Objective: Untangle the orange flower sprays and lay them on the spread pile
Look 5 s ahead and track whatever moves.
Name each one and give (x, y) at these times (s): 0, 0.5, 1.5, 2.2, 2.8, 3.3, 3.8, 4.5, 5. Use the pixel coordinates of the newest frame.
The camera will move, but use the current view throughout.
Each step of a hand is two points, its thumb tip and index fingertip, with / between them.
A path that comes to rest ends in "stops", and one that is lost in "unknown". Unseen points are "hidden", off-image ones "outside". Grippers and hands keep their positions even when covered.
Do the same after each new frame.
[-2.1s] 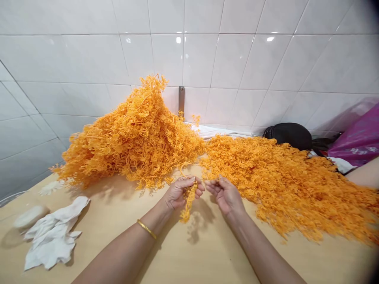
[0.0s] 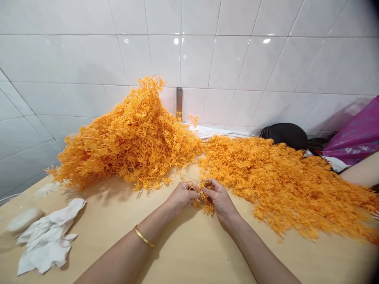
orange flower spray: (203, 199) (200, 200) (191, 195) (200, 195) (201, 195) (195, 187) (194, 192) (196, 195) (195, 195)
left hand: (201, 197)/(200, 193) (202, 193)/(200, 194) (199, 185)/(196, 185) (201, 190)/(196, 189) (205, 190)/(202, 192) (197, 182)/(195, 185) (201, 185)/(199, 187) (204, 200)/(198, 200) (204, 195)/(200, 197)
right hand: (201, 188)/(204, 185) (200, 187)/(202, 187) (214, 173)/(215, 179) unknown

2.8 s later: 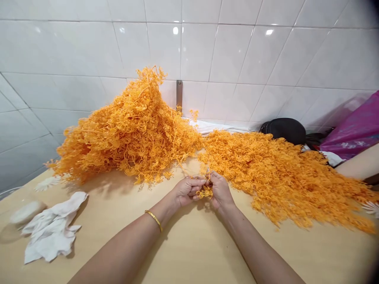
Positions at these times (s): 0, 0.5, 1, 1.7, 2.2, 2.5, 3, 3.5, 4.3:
orange flower spray: (201, 187) (196, 180) (195, 184) (196, 187) (196, 187) (197, 190) (194, 181) (195, 184) (183, 175)
left hand: (205, 183)/(203, 185) (197, 175)/(195, 178) (202, 177)/(200, 179) (204, 192)/(199, 192) (204, 187)/(200, 190) (205, 195)/(201, 196) (196, 176)/(197, 177) (196, 175)/(197, 178) (184, 167)/(187, 167)
right hand: (211, 169)/(215, 177) (211, 172)/(210, 172) (203, 177)/(206, 183) (205, 182)/(210, 182) (202, 179)/(205, 187) (201, 180)/(208, 188) (218, 168)/(219, 168) (198, 180)/(204, 188) (225, 167)/(224, 165)

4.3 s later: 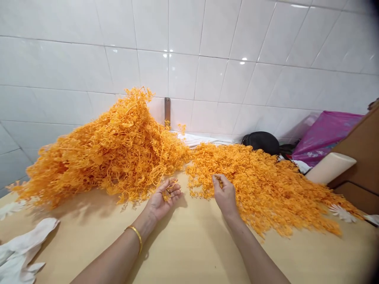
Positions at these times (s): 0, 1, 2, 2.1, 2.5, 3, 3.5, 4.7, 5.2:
orange flower spray: (170, 190) (173, 195) (184, 195) (184, 195) (181, 195) (184, 216) (171, 217) outside hidden
left hand: (171, 182)/(175, 182) (176, 186)/(178, 185) (181, 186)/(185, 189) (180, 186)/(182, 192) (172, 182)/(169, 191) (191, 199)/(184, 206) (185, 214)/(177, 219) outside (183, 270)/(184, 276)
right hand: (211, 180)/(210, 177) (217, 176)/(216, 178) (185, 199)/(186, 205) (185, 200)/(187, 207) (193, 202)/(191, 210) (186, 223)/(184, 230) (227, 185)/(226, 186) outside unknown

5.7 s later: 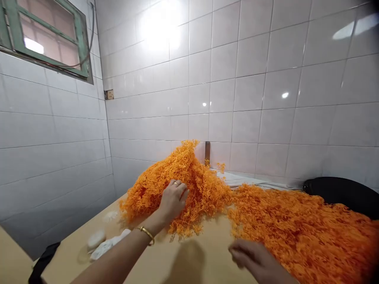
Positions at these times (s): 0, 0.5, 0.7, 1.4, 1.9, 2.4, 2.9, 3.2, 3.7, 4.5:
left hand: (188, 190)/(189, 194) (196, 194)/(197, 180) (195, 193)/(194, 180) (179, 164)/(178, 160) (183, 179)/(186, 182) (189, 187)/(188, 189) (186, 178)/(188, 169) (182, 184)/(188, 184) (188, 172)/(188, 164) (184, 169)/(186, 157)
right hand: (234, 255)/(235, 266) (197, 196)/(199, 186) (200, 198)/(199, 195) (203, 204)/(206, 211) (206, 183)/(206, 180) (198, 180)/(189, 174) (213, 184)/(214, 190) (200, 161)/(197, 160) (198, 165)/(196, 163) (218, 194)/(218, 200)

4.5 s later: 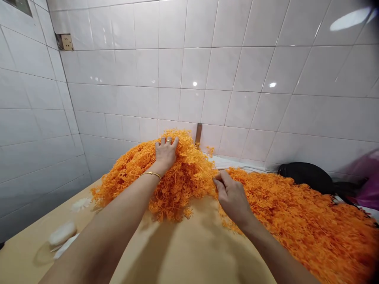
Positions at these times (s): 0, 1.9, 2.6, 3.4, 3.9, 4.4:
tangled heap of orange flower sprays: (161, 175) (162, 172) (165, 174) (159, 164) (161, 166) (166, 171)
orange flower spray: (207, 175) (241, 274) (230, 278) (230, 271) (236, 279) (229, 273)
left hand: (175, 152)/(178, 138) (172, 142)/(169, 145) (208, 201)/(213, 190) (190, 180)/(192, 173) (192, 189)/(194, 180) (191, 213)/(192, 212)
right hand: (216, 181)/(215, 187) outside outside outside (272, 283)/(265, 277) unknown

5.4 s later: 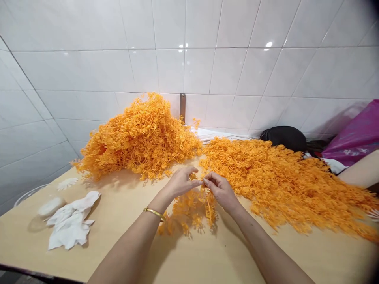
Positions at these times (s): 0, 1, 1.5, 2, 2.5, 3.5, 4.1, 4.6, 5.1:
orange flower spray: (191, 209) (193, 220) (190, 217) (187, 216) (185, 219) (189, 221) (194, 219) (197, 222) (202, 225)
left hand: (202, 181)/(199, 178) (202, 188)/(200, 194) (206, 186)/(201, 193) (202, 185)/(202, 188) (203, 195)/(202, 190) (203, 178)/(205, 181) (194, 174)/(190, 173) (197, 177)/(196, 177) (201, 188)/(198, 184)
right hand: (206, 179)/(205, 184) (204, 181)/(201, 183) (207, 176)/(209, 185) (235, 170)/(239, 162) (209, 183)/(209, 184) (208, 181)/(206, 183) (215, 176)/(210, 174) (202, 185)/(206, 187) (201, 187)/(202, 187)

